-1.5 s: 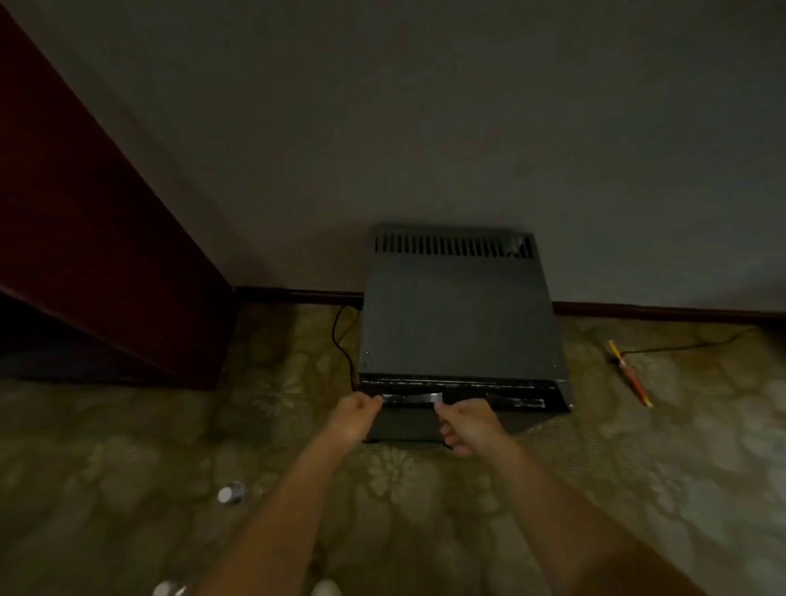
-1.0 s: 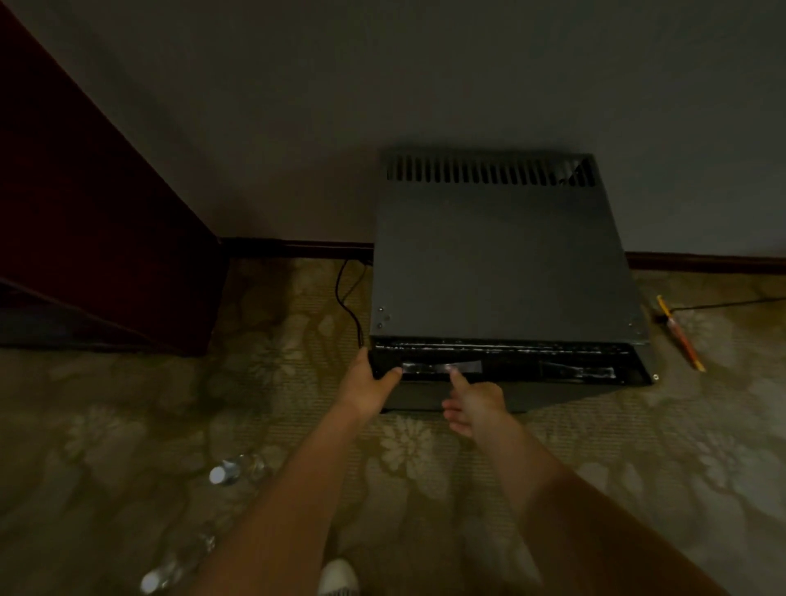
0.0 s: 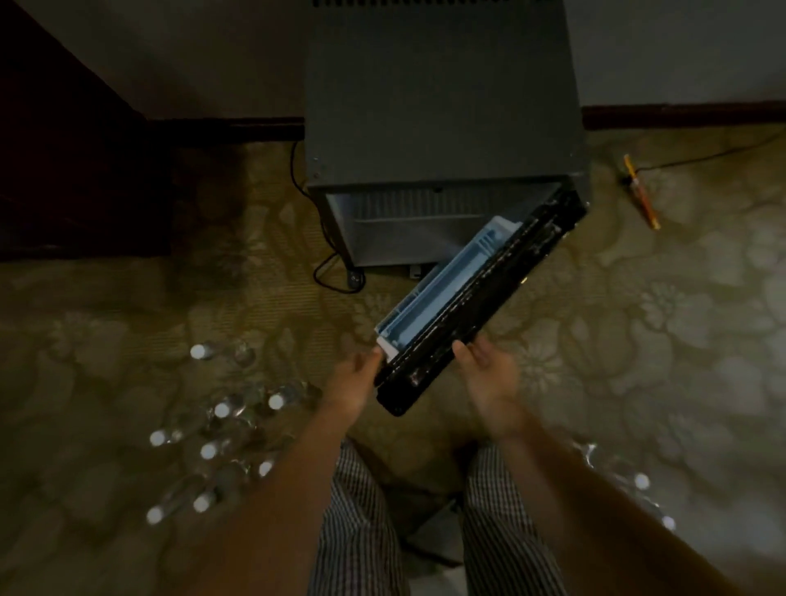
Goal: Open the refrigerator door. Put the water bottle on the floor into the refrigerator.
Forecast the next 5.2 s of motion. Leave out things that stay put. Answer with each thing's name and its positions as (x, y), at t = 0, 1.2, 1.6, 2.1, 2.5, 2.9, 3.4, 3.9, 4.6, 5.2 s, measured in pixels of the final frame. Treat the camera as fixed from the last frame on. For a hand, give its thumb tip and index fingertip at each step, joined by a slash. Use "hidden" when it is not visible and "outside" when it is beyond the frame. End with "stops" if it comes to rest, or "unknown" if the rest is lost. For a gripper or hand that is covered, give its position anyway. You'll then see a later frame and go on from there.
black mini fridge door: (476, 307) (612, 335) (549, 297) stops
clear water bottle with white cap: (291, 396) (291, 396) (291, 396) (291, 396) (291, 396) (291, 396) (291, 396) (287, 398) (262, 406) (323, 395)
left hand: (379, 344)/(382, 354) (665, 369)/(652, 365) (507, 339)/(506, 347) (392, 290)/(390, 300) (346, 294)/(341, 292) (266, 381)/(257, 364) (244, 442)/(245, 423) (286, 425)/(272, 395) (282, 425)/(256, 397) (346, 411)/(320, 366)
right hand: (457, 342)/(453, 336) (716, 349)/(719, 343) (536, 310)/(534, 304) (408, 272)/(409, 273) (366, 287)/(366, 289) (293, 370)/(296, 358) (266, 420)/(263, 398) (283, 406)/(283, 388) (242, 424)/(261, 412) (306, 417)/(330, 401)

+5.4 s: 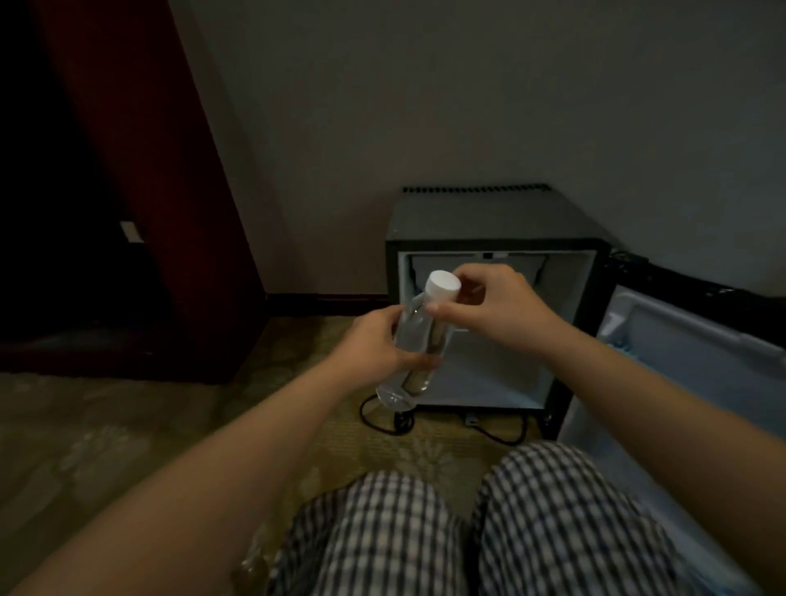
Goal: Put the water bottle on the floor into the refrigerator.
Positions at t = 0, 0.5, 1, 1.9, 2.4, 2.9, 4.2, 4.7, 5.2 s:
clear water bottle with white cap: (418, 343) (454, 326) (453, 346) (432, 337) (429, 327) (426, 318) stops
left hand: (443, 362)/(427, 318) (474, 344)/(466, 315) (459, 364)/(455, 350) (431, 367)/(419, 353) unknown
right hand: (422, 307)/(437, 301) (453, 320)/(453, 301) (449, 343)/(451, 333) (427, 339)/(432, 325) unknown

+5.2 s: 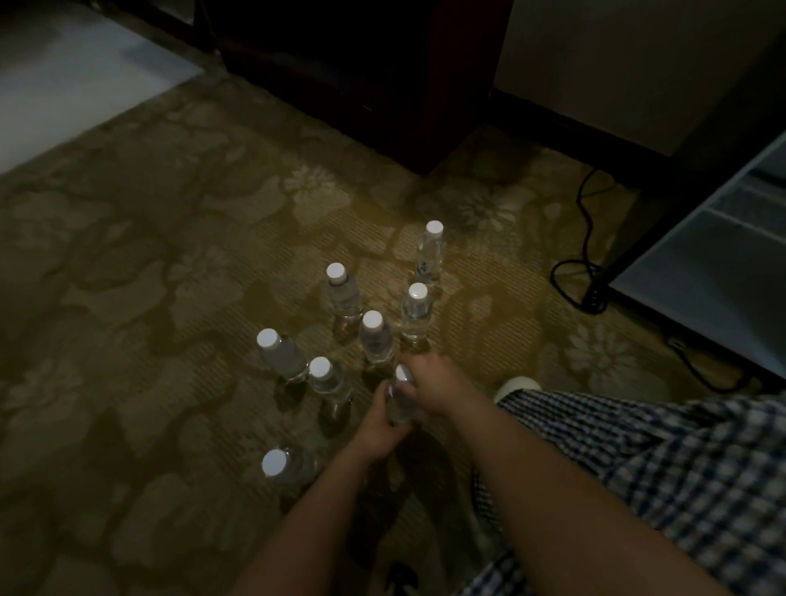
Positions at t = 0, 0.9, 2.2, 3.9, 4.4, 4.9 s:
clear water bottle with white cap and red label: (402, 396) (606, 305) (778, 262) hidden (728, 225) hidden
left hand: (419, 426)/(399, 379) (590, 333)/(576, 285) (772, 283)/(757, 265) unknown
right hand: (396, 379)/(400, 370) (601, 234)/(609, 220) (775, 245)/(785, 253) unknown

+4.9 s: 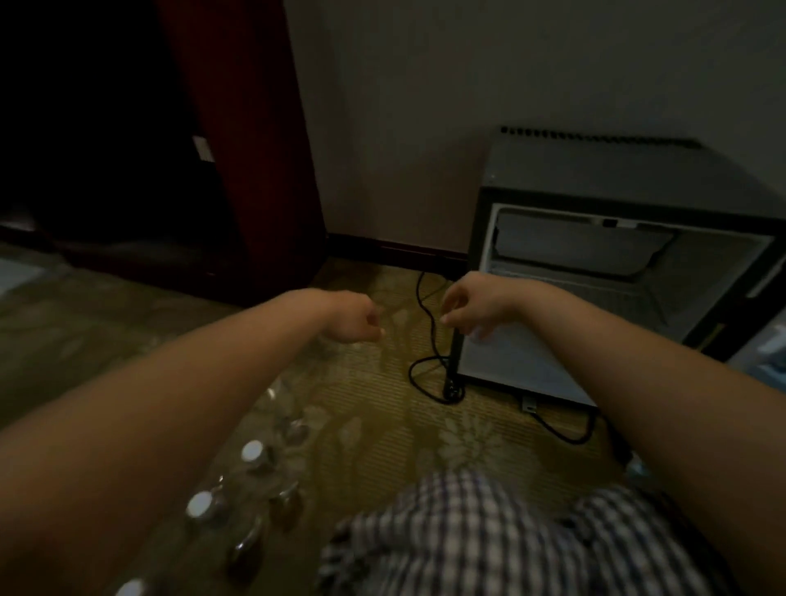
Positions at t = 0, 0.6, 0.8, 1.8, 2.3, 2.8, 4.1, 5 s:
clear water bottle with white cap: hidden outside outside outside outside (306, 432) (554, 339) (526, 329)
left hand: (388, 333)/(379, 329) outside/(147, 583) outside outside outside (368, 441)/(348, 380) (560, 359)/(546, 342) (518, 358)/(506, 345)
right hand: (440, 319)/(439, 312) (185, 586)/(192, 556) outside outside outside (296, 393)/(312, 362) (542, 334)/(550, 321) (518, 333)/(526, 323)

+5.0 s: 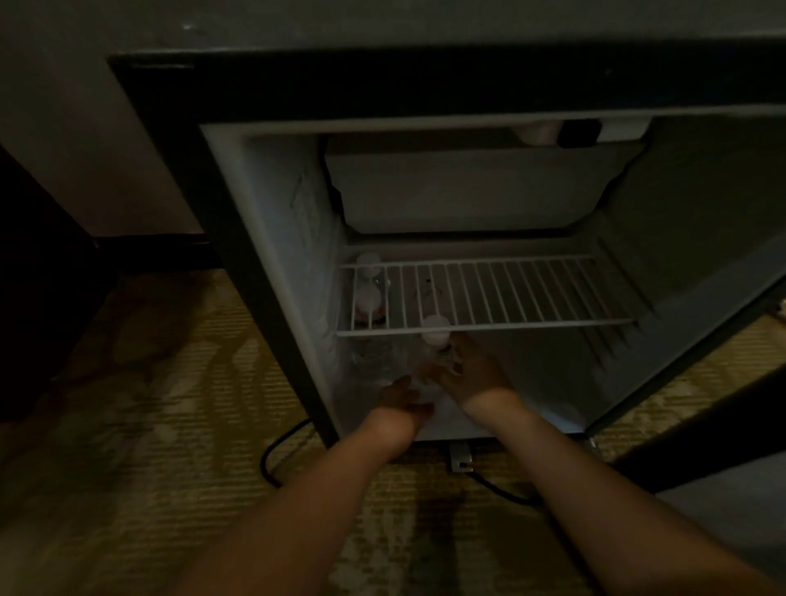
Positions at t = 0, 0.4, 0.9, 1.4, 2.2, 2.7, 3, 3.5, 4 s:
clear water bottle with white cap: (430, 365) (424, 336) (419, 318) (415, 301) stops
left hand: (430, 405)/(409, 377) (426, 379)/(404, 348) unknown
right hand: (420, 368)/(432, 340) (422, 326)/(437, 295) unknown

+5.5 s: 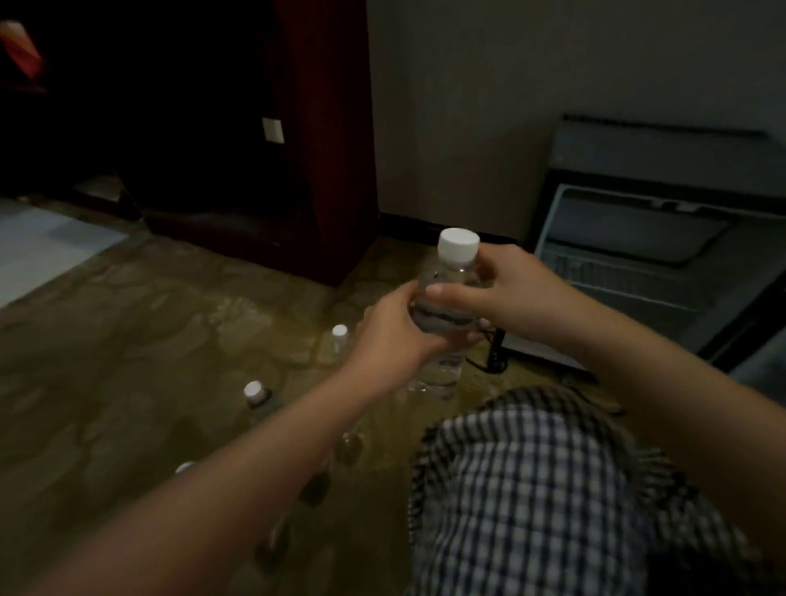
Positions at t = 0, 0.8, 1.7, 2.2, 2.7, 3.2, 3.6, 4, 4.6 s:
clear water bottle with white cap: (446, 313) (632, 290) (580, 318) (567, 306) (568, 297) (571, 294) (571, 294) hidden hidden
left hand: (489, 336)/(460, 291) (650, 312)/(636, 283) (579, 335)/(574, 319) (562, 331)/(550, 312) (568, 328)/(551, 310) (560, 322)/(551, 321) (544, 318)/(535, 325) (455, 316)/(445, 313) (290, 434)/(290, 419)
right hand: (421, 287)/(428, 277) (634, 257)/(628, 263) (577, 302)/(580, 303) (568, 295)/(568, 298) (570, 287)/(576, 285) (568, 304)/(575, 304) (566, 303)/(566, 308) (484, 284)/(480, 281) (311, 386)/(306, 375)

